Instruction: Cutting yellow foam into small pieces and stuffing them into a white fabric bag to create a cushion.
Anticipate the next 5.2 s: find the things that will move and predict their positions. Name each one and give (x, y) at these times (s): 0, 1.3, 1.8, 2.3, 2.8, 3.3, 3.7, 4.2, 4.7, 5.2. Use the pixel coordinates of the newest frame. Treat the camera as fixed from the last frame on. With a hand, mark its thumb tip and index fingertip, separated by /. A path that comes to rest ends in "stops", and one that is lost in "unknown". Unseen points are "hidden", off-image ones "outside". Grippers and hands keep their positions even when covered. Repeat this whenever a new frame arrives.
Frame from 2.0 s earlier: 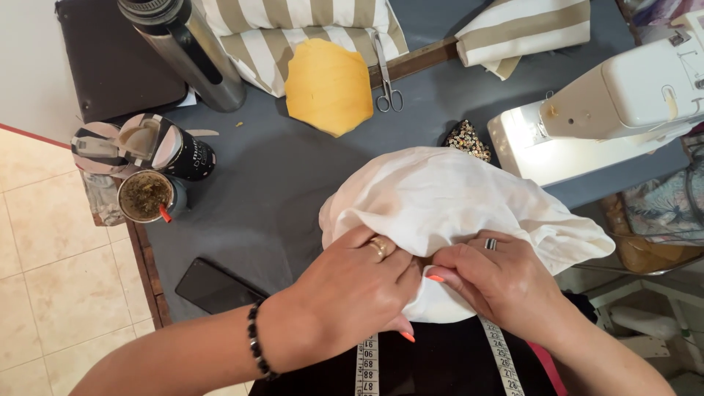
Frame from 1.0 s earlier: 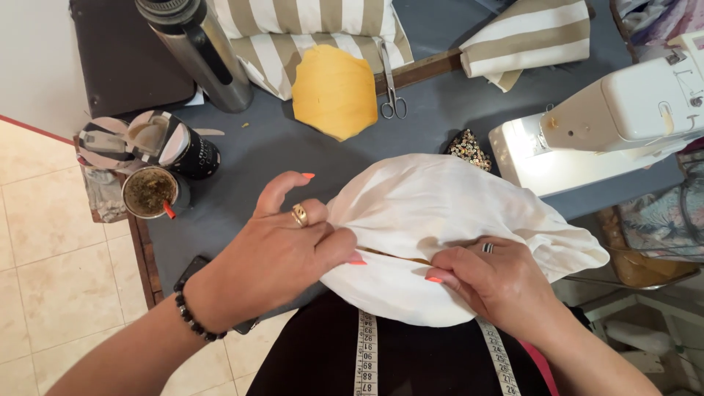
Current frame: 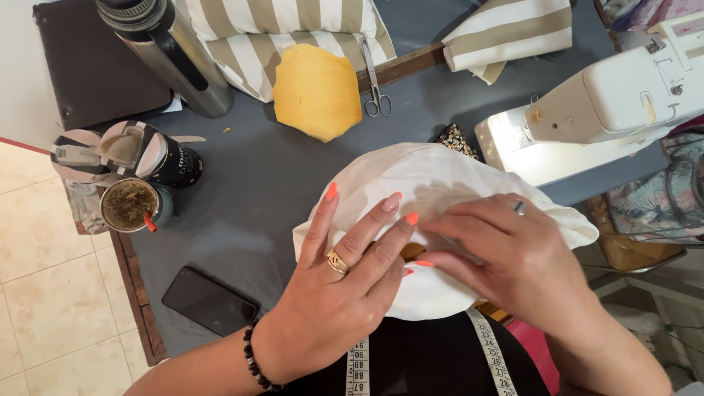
left hand: (406, 256)/(401, 251) (430, 283)/(389, 269) (424, 230)/(420, 237) (406, 228)/(409, 232) (420, 275)/(404, 266) (399, 249)/(391, 249) (398, 239)/(393, 255) (375, 244)/(373, 262) (405, 253)/(390, 241) (386, 237)/(379, 253)
right hand: (425, 257)/(433, 228) (444, 236)/(447, 234) (447, 252)/(459, 226) (451, 228)/(457, 242) (436, 234)/(430, 233) (426, 248)/(417, 233) (419, 246)/(422, 246) (406, 279)/(410, 231) (412, 247)/(414, 244) (484, 256)/(489, 232)

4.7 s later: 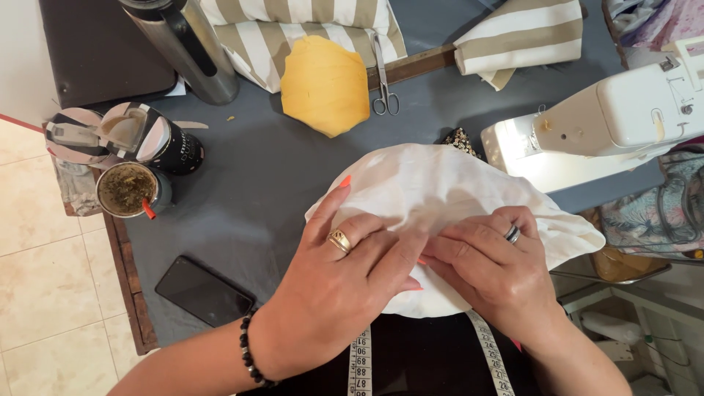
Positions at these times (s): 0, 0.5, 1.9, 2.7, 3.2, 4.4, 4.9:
white stuffed fabric cushion: (440, 224) (438, 224) (456, 227) (465, 220) (459, 221) (462, 228) (449, 222)
left hand: (419, 254)/(406, 242) (402, 237)/(393, 253) (412, 247)/(413, 245) (424, 240)/(422, 246) (433, 247)/(427, 251) (420, 254)/(435, 266) (420, 275)/(428, 249)
right hand: (425, 249)/(428, 246) (497, 262)/(504, 239) (556, 220)/(555, 221) (480, 314)/(498, 319) (459, 268)/(471, 284) (450, 271)/(447, 266) (429, 291)/(456, 239)

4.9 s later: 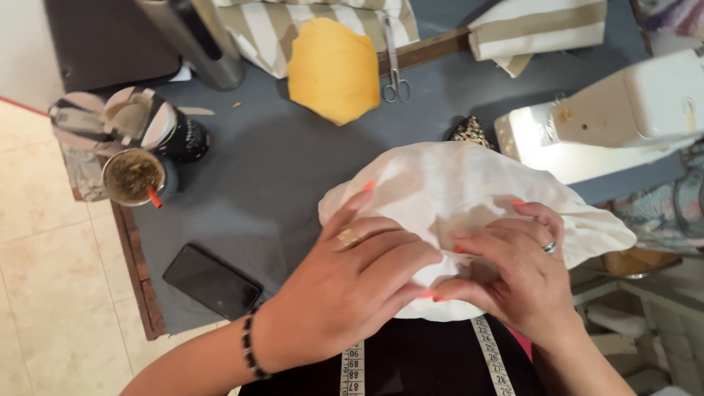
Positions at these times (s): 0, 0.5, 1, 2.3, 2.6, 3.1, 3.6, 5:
white stuffed fabric cushion: (456, 224) (430, 222) (417, 224) (416, 226) (423, 225) (418, 221) (419, 221) (277, 242)
left hand: (426, 281)/(434, 254) (372, 292)/(334, 283) (363, 298)/(356, 274) (356, 286)/(327, 272) (375, 271)/(356, 276) (357, 268)/(342, 268) (331, 254)/(324, 270) (142, 247)/(162, 229)
right hand: (434, 294)/(464, 241) (392, 300)/(398, 274) (378, 313)/(383, 276) (421, 273)/(409, 240) (391, 258)/(395, 223) (396, 259)/(383, 247) (375, 270)/(368, 245) (503, 145)/(500, 136)

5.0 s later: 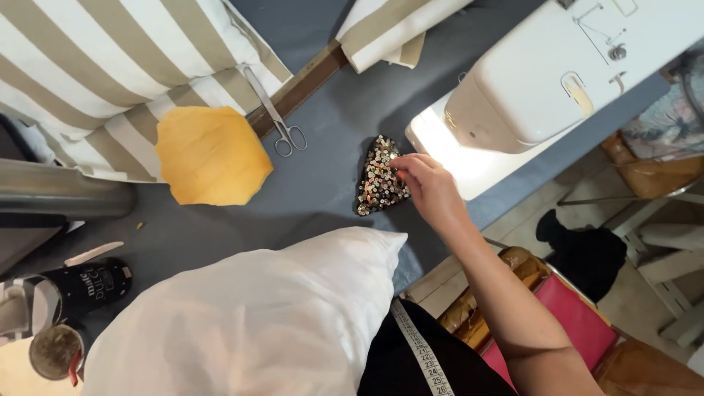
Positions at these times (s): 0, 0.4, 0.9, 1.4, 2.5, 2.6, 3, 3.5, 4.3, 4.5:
white stuffed fabric cushion: (248, 324) (301, 318) (290, 370) outside outside outside outside outside (312, 380) (311, 385)
left hand: outside/(119, 370) outside/(156, 395) outside outside outside outside outside outside outside outside
right hand: (398, 174)/(391, 165) (384, 182)/(386, 173) (465, 179)/(460, 164) outside outside outside outside outside/(397, 330) (443, 247)/(444, 241) (445, 242)/(448, 227)

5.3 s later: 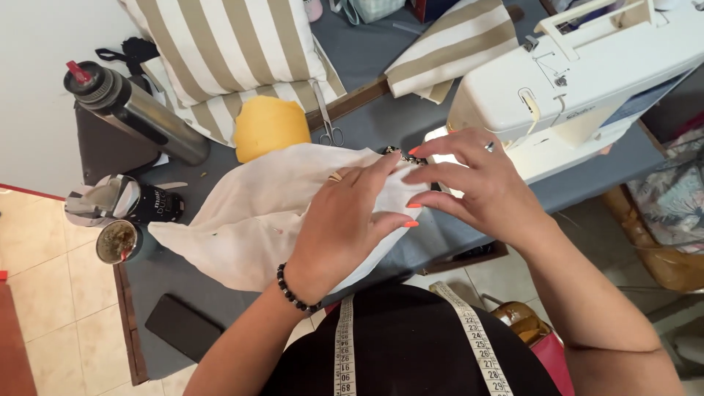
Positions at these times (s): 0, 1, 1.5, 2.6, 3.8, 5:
white stuffed fabric cushion: (292, 217) (287, 221) (287, 222) (272, 222) (287, 215) (291, 216)
small sewing pin: (215, 232) hidden hidden hidden (214, 203) (216, 206)
left hand: (415, 223)/(396, 158) (358, 206)/(372, 198) (363, 207)/(367, 203) (343, 213)/(350, 210) (378, 183)/(389, 180) (373, 190)/(387, 189)
right hand: (416, 202)/(414, 183) (411, 184)/(410, 178) (408, 243)/(385, 175) (413, 186)/(403, 181) (427, 200)/(436, 200) (419, 181)/(422, 184)

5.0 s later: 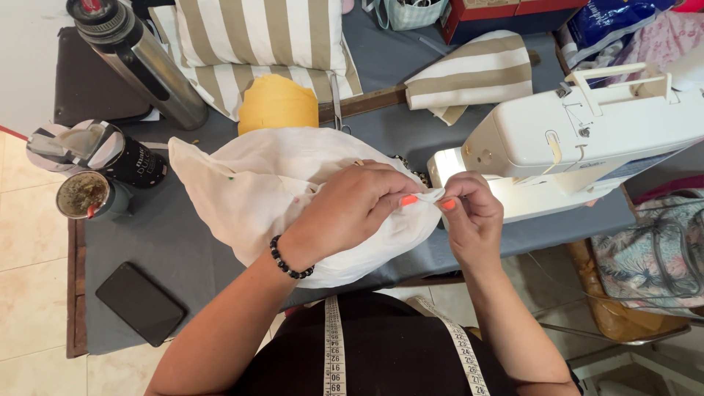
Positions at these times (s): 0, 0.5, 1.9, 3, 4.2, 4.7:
white stuffed fabric cushion: (308, 205) (308, 211) (260, 248) (249, 232) (245, 230) (236, 243)
small sewing pin: (437, 202) hidden (377, 241) (331, 227) (331, 227) hidden
left hand: (405, 195)/(418, 197) (379, 207)/(400, 175) (227, 202)/(221, 166) (278, 232)/(262, 198) (264, 260)/(221, 222) (262, 264)/(212, 219)
right hand: (445, 194)/(444, 198) (426, 217)/(432, 179) (304, 282)/(312, 263) (264, 250)/(231, 197) (244, 267)/(209, 216) (228, 265)/(198, 215)

